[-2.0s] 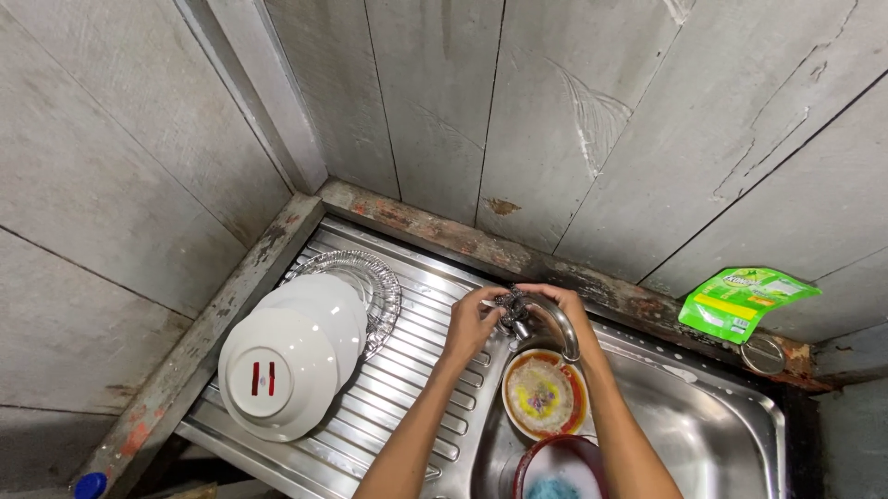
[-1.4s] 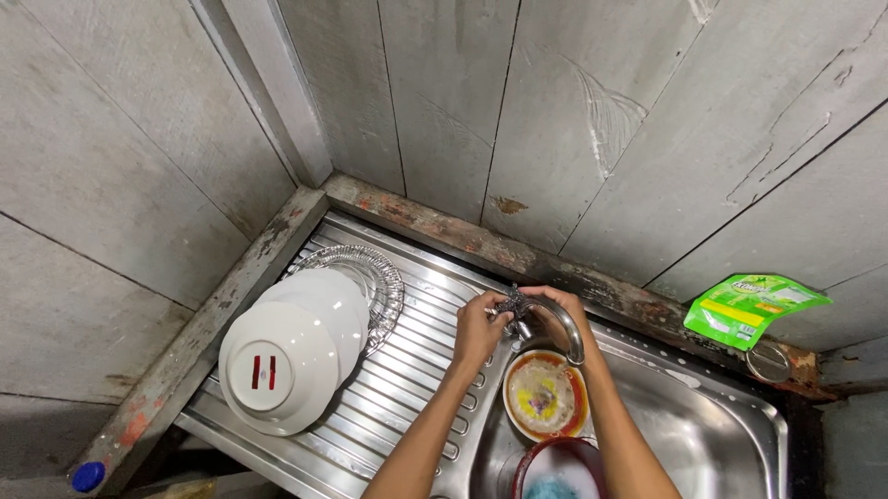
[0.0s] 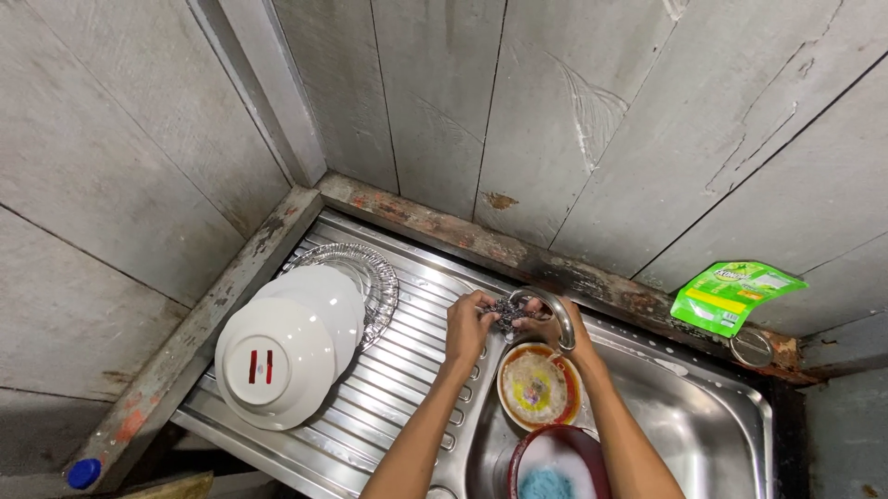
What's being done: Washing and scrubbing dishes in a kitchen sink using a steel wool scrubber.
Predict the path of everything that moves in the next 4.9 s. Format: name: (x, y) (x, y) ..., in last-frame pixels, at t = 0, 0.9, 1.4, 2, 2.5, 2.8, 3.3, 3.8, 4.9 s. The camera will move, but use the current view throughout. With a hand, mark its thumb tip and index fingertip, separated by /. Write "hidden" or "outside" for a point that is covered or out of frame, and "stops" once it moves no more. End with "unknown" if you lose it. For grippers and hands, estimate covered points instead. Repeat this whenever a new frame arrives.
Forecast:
steel wool scrubber: (506, 312) (518, 300) (507, 297) (505, 290) (505, 294) (505, 293) (510, 297) (512, 317) (514, 329)
left hand: (494, 312)/(489, 300) (517, 314)/(501, 301) (521, 320)/(505, 274) (499, 297)/(510, 276) (493, 297)/(511, 280) (493, 298)/(508, 280) (496, 298)/(512, 280) (498, 317)/(500, 305) (505, 337)/(512, 327)
right hand: (517, 325)/(527, 320) (533, 303)/(533, 288) (528, 297)/(522, 277) (521, 300)/(521, 288) (526, 307)/(521, 290) (522, 306)/(523, 294) (525, 314)/(521, 286) (547, 336)/(524, 315) (523, 330)/(522, 317)

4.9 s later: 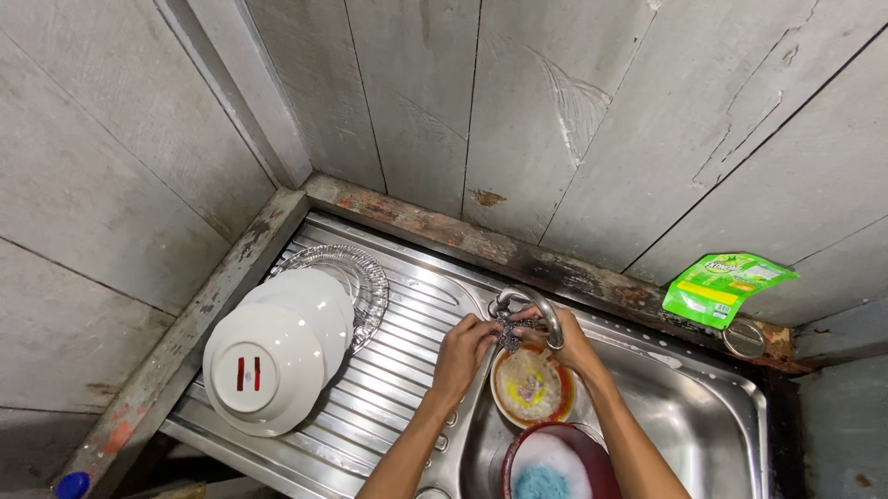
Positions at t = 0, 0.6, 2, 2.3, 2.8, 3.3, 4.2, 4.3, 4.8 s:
steel wool scrubber: (506, 331) (508, 324) (511, 324) (512, 323) (514, 316) (510, 320) (518, 324) (516, 317) (521, 302)
left hand: (497, 340)/(504, 329) (497, 325)/(501, 309) (497, 330)/(498, 316) (500, 329)/(501, 312) (504, 329)/(502, 313) (508, 335)/(500, 312) (501, 342)/(503, 318) (509, 333)/(505, 311) (496, 317)/(498, 305)
right hand: (516, 331)/(515, 318) (516, 315)/(519, 309) (520, 320)/(518, 313) (520, 314)/(520, 306) (521, 309)/(516, 299) (519, 308)/(516, 298) (536, 321)/(529, 308) (531, 314)/(526, 300) (538, 304)/(545, 289)

